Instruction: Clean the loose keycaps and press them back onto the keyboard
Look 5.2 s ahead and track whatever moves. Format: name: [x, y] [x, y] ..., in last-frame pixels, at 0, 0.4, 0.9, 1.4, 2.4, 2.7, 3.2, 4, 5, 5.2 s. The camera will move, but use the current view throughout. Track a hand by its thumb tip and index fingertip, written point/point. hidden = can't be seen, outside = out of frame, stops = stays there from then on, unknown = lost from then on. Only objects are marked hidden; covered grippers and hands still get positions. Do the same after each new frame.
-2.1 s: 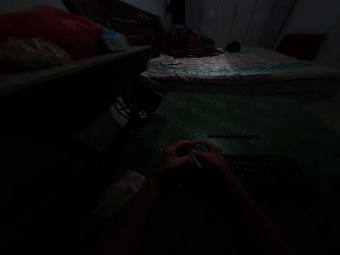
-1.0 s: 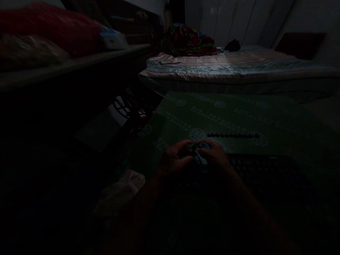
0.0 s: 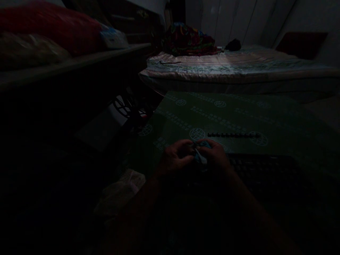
left hand: [194, 158]/[193, 144] [193, 154]/[193, 147] [191, 151]/[191, 147] [192, 150]/[191, 148] [193, 153]/[193, 148] stops

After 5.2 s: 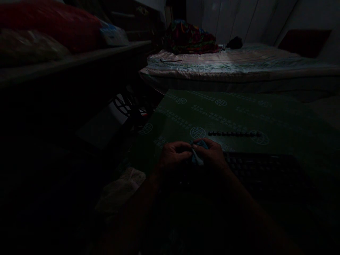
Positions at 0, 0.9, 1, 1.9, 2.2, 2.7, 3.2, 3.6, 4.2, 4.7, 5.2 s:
left hand: [192, 154]/[193, 149] [194, 156]/[191, 150] [194, 156]/[191, 151] [193, 157]/[192, 144] [193, 159]/[193, 143] [193, 154]/[188, 141] [191, 153]/[188, 146] stops

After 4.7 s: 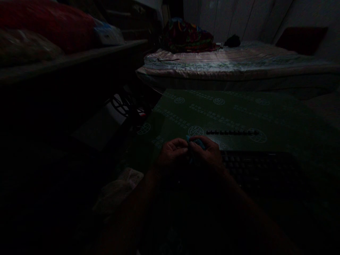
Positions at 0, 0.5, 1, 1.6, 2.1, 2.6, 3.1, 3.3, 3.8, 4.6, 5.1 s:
blue cleaning cloth: [194, 149] [195, 150] [192, 152] [197, 150] [193, 152] [193, 154] [195, 154] [197, 153] [197, 155] [200, 156] [197, 155]
left hand: [190, 150]/[187, 147] [188, 149]/[186, 146] [189, 151]/[187, 148] [189, 150]/[186, 147] [188, 151]/[186, 148] [189, 152]/[188, 150] [192, 154]/[189, 152] [191, 154]/[188, 151] [190, 153]/[187, 151] [193, 156]/[189, 154] [190, 151]/[185, 148]
right hand: [190, 144]/[189, 143] [188, 146]/[189, 143] [188, 147]/[189, 144] [199, 137]/[195, 138] [189, 152]/[189, 145] [190, 151]/[189, 146] [190, 148]/[192, 146] [193, 147]/[193, 145] [192, 150]/[193, 148] [195, 151]/[193, 148] [192, 148]/[192, 145]

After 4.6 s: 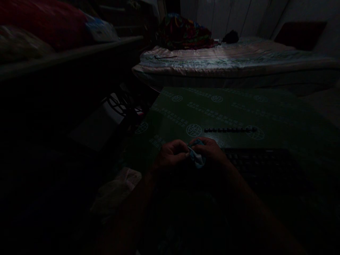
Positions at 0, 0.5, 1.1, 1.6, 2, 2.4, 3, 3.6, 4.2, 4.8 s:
blue cleaning cloth: [198, 154] [194, 154] [193, 155] [193, 154] [194, 154] [209, 144] [169, 171] [173, 182] [185, 175] [185, 175]
black keycap: hidden hidden hidden [186, 144] [185, 144] [176, 142] [178, 145] [180, 144] [183, 149] [189, 148]
left hand: [190, 155]/[187, 153] [187, 150]/[183, 146] [186, 149]/[182, 146] [186, 147]/[184, 146] [185, 146]/[184, 145] [177, 141]/[177, 139] [178, 143]/[178, 141] [179, 145]/[178, 141] [183, 150]/[181, 146] [186, 150]/[185, 145]
right hand: [192, 150]/[191, 147] [189, 146]/[190, 143] [188, 146]/[187, 144] [187, 144]/[189, 145] [187, 145]/[189, 147] [210, 128]/[204, 136] [169, 175]/[170, 177] [177, 170]/[176, 173] [184, 156]/[185, 149] [189, 152]/[189, 148]

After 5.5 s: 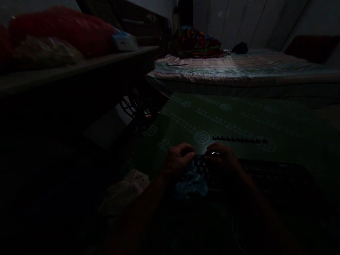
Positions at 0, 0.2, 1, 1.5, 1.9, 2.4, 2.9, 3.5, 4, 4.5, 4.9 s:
left hand: [195, 154]/[195, 153] [196, 155]/[196, 154] [199, 151]/[200, 149] [202, 153]/[202, 150] [204, 154]/[204, 150] [204, 156]/[206, 154] [201, 158]/[204, 157] [200, 158]/[204, 158] [199, 159]/[204, 158] [199, 161]/[206, 158] [193, 153]/[196, 152]
right hand: [206, 158]/[206, 157] [206, 159]/[205, 159] [205, 152]/[203, 151] [204, 151]/[203, 150] [205, 152]/[204, 151] [207, 152]/[205, 151] [206, 156]/[205, 156] [207, 155]/[204, 156] [207, 153]/[203, 155] [220, 140]/[217, 138] [221, 136]/[217, 133]

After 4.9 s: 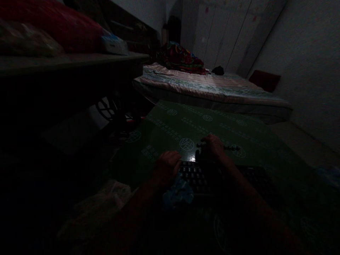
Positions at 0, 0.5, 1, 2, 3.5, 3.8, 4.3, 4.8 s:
blue cleaning cloth: [178, 193] [178, 193] [178, 193] [159, 198] [187, 171] [189, 173] [189, 170] [193, 171]
black keycap: [198, 145] [192, 148] [183, 154] [173, 158] hidden hidden hidden hidden
left hand: [179, 162]/[182, 160] [180, 162]/[183, 162] [183, 159]/[185, 159] [175, 156]/[172, 151] [186, 167]/[182, 164] [186, 172]/[184, 166] [187, 169]/[185, 164] [189, 173]/[187, 168]
right hand: [205, 145]/[201, 142] [199, 144]/[199, 147] [183, 163]/[180, 159] [164, 197]/[162, 189] [187, 172]/[183, 166] [188, 170]/[185, 167] [189, 166]/[186, 163] [188, 166]/[187, 162]

